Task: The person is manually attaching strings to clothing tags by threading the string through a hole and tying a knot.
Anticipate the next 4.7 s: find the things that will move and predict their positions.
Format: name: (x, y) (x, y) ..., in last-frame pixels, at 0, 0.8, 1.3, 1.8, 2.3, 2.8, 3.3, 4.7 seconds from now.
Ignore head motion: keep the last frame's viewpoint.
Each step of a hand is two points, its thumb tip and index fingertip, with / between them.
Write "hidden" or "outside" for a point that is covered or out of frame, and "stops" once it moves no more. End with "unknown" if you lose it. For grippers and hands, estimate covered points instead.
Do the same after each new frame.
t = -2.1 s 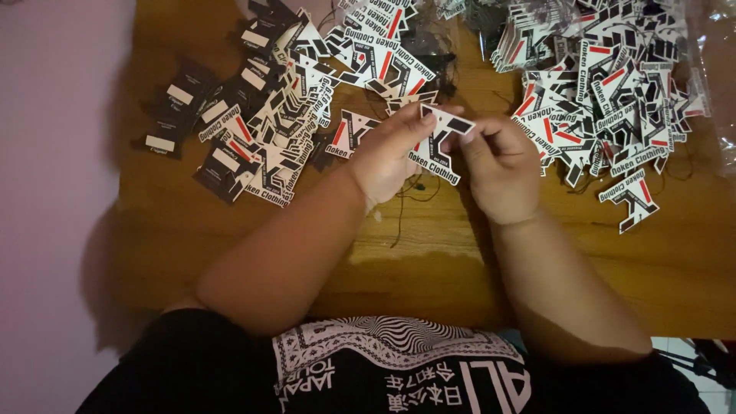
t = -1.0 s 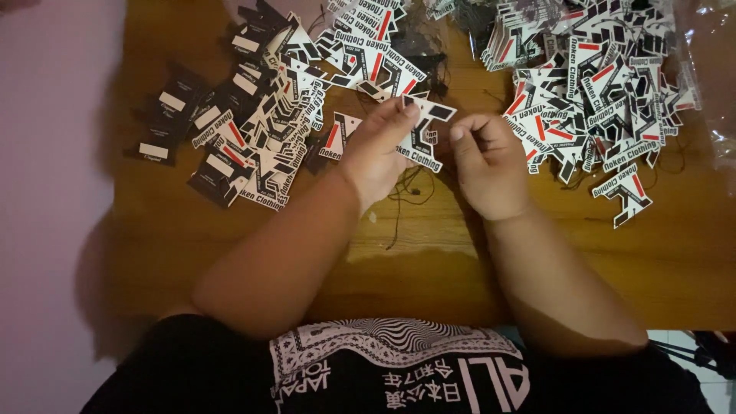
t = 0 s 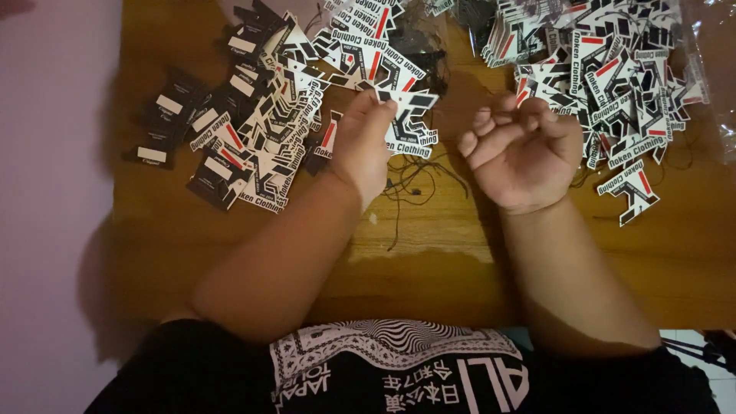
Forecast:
K-shaped Noken Clothing tag: (405, 120) (436, 147) (410, 143) (419, 177) (395, 177) (404, 176) (367, 137) (394, 151)
thin black string: (434, 147) (457, 126) (441, 153) (440, 139) (439, 146) (442, 143) (449, 127) (463, 123)
left hand: (385, 107)/(387, 106) (421, 127)/(427, 130) (408, 116)/(417, 121) (424, 163)/(440, 161) (408, 162)/(406, 172) (413, 155)/(418, 167) (367, 112)/(371, 129) (409, 124)/(406, 149)
right hand: (547, 117)/(538, 127) (463, 135)/(462, 121) (449, 148)/(449, 153) (442, 143)/(434, 144) (444, 153)/(444, 161) (447, 140)/(454, 155) (469, 139)/(476, 148) (479, 123)/(479, 119)

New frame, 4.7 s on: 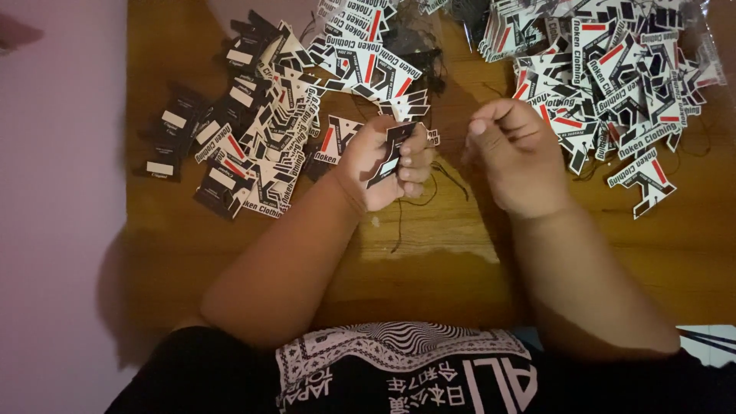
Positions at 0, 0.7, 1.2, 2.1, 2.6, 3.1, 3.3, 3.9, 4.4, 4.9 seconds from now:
K-shaped Noken Clothing tag: (390, 154) (393, 157) (398, 164) (410, 167) (411, 169) (421, 170) (423, 170) (426, 165) (427, 164) (437, 162)
thin black string: (458, 122) (490, 106) (450, 139) (440, 143) (442, 144) (444, 143) (444, 142) (441, 136) (442, 141) (460, 135)
left hand: (404, 126)/(401, 151) (408, 128)/(401, 154) (418, 130)/(411, 158) (431, 139)/(423, 162) (433, 141)/(424, 162) (435, 146)/(431, 163) (439, 145)/(433, 153) (434, 137)/(438, 143) (433, 143)/(442, 138) (442, 138)/(444, 140)
right hand: (474, 121)/(475, 117) (506, 110)/(504, 110) (463, 133)/(465, 136) (444, 147)/(444, 153) (451, 142)/(449, 146) (447, 142)/(445, 147) (445, 141)/(444, 146) (444, 139)/(445, 137) (446, 145)/(440, 135) (462, 136)/(463, 135)

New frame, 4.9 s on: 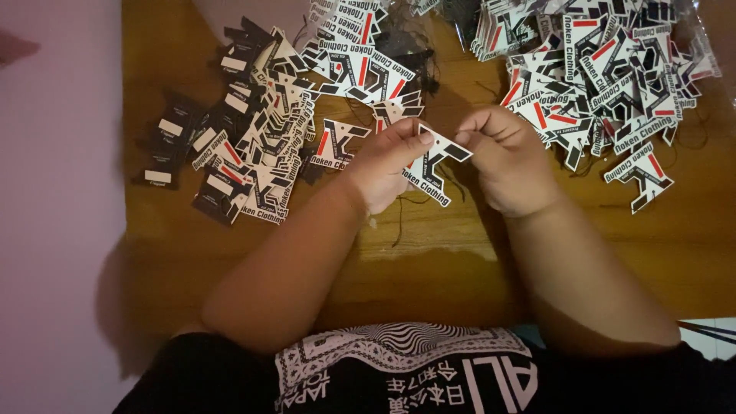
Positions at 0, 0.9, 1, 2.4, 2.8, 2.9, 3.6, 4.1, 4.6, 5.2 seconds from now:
K-shaped Noken Clothing tag: (432, 162) (429, 171) (430, 170) (429, 169) (415, 133) (414, 134) (431, 157) (422, 141) (426, 154) (412, 135)
thin black string: (455, 135) (444, 149) (445, 148) (467, 134) (435, 129) (433, 143) (450, 139) (433, 138) (451, 139) (432, 148)
left hand: (437, 139)/(439, 141) (435, 149)/(438, 144) (435, 148)/(437, 144) (423, 146)/(439, 151) (397, 116)/(411, 111) (390, 115)/(400, 111) (434, 148)/(428, 135) (420, 127)/(411, 121) (432, 151)/(424, 140) (418, 132)/(402, 128)
right hand: (457, 136)/(458, 135) (442, 153)/(441, 147) (440, 156)/(438, 149) (551, 74)/(549, 91) (441, 140)/(439, 128) (433, 157)/(431, 146) (458, 129)/(454, 122) (436, 144)/(435, 143) (458, 123)/(458, 117) (432, 155)/(429, 151)

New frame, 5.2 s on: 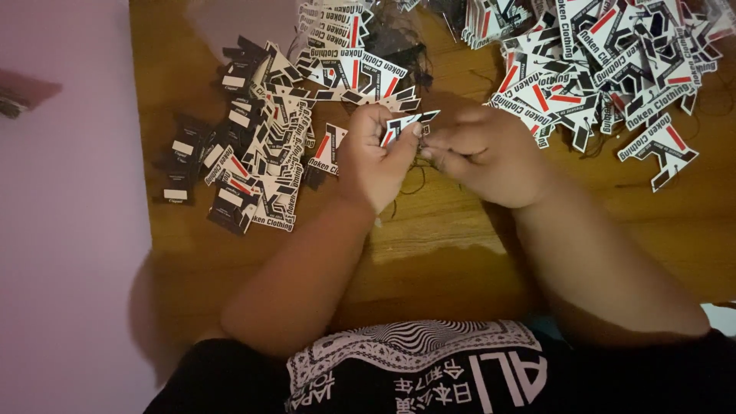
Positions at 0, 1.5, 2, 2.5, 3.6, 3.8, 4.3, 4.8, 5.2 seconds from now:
K-shaped Noken Clothing tag: (404, 130) (415, 158) (404, 139) (530, 33) (731, 64) stops
thin black string: (422, 141) (441, 151) (430, 134) hidden hidden hidden hidden hidden hidden
left hand: (410, 127)/(393, 124) (440, 164)/(437, 151) (422, 145)/(417, 128) (355, 114)/(387, 115) (298, 114)/(393, 93) (298, 117)/(401, 91) (315, 121)/(385, 98) (313, 133)/(376, 146) (298, 106)/(343, 110)
right hand: (423, 149)/(419, 145) (441, 128)/(444, 125) (429, 146)/(428, 140) (559, 62)/(563, 80) (422, 160)/(414, 152) (441, 168)/(416, 164) (425, 170)/(430, 176) (416, 183)/(406, 162) (459, 121)/(456, 134)

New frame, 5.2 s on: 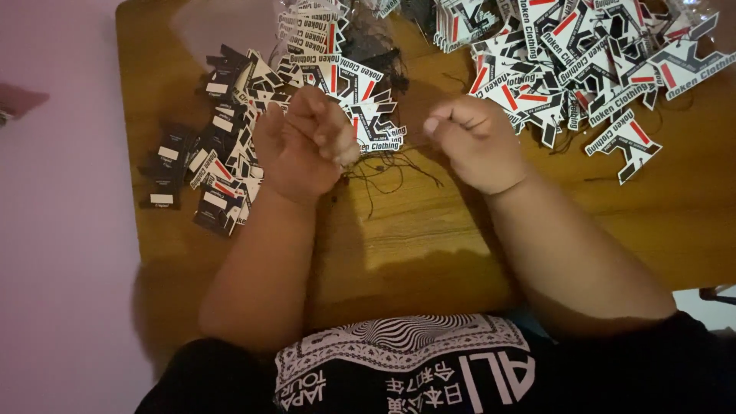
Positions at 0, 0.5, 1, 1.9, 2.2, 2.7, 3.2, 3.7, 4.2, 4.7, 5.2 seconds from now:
K-shaped Noken Clothing tag: (370, 127) (370, 127) (369, 126) (370, 118) (367, 108) (358, 101) (363, 121) (395, 172) (395, 171) (394, 151) (405, 149)
thin black string: hidden (389, 161) (407, 144) (393, 135) (402, 139) (404, 134) (413, 123) (404, 144) (404, 143) (402, 136) (406, 130)
left hand: (272, 110)/(316, 113) (335, 146)/(361, 141) (352, 121)/(351, 121) (370, 122)/(361, 111) (357, 114)/(354, 105) (349, 104)/(335, 87) (336, 111)/(341, 103) (395, 152)/(399, 137) (397, 152)/(399, 136) (389, 131)/(387, 124) (400, 146)/(392, 151)
right hand: (428, 122)/(426, 134) (393, 166)/(389, 164) (411, 142)/(415, 161) (397, 136)/(395, 128) (398, 130)/(401, 126) (403, 130)/(405, 128) (414, 123)/(414, 123) (404, 154)/(401, 151) (407, 155)/(402, 154) (404, 149)/(396, 132) (407, 130)/(410, 127)

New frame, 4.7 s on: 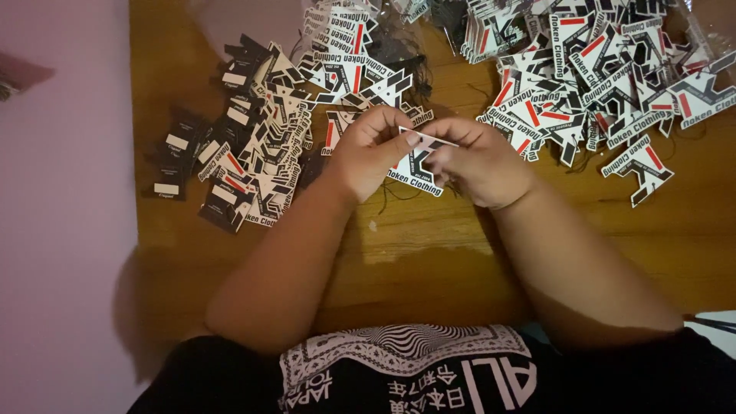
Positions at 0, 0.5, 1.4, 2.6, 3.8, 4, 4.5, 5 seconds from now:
K-shaped Noken Clothing tag: (420, 158) (434, 157) (419, 159) (404, 127) (400, 143) (404, 156) (392, 141) (401, 169)
thin black string: (428, 143) (432, 137) (450, 130) (413, 144) (422, 147) (424, 155) (413, 154) (419, 162)
left hand: (415, 137)/(412, 129) (428, 154)/(419, 157) (417, 161)/(400, 163) (390, 123)/(399, 121) (409, 150)/(409, 142) (422, 169)/(415, 145) (403, 134)/(395, 122) (424, 172)/(412, 153)
right hand: (429, 156)/(420, 138) (434, 137)/(437, 134) (522, 86)/(525, 96) (417, 159)/(420, 148) (430, 148)/(428, 154) (428, 154)/(430, 162) (418, 159)/(417, 161) (427, 157)/(421, 165)

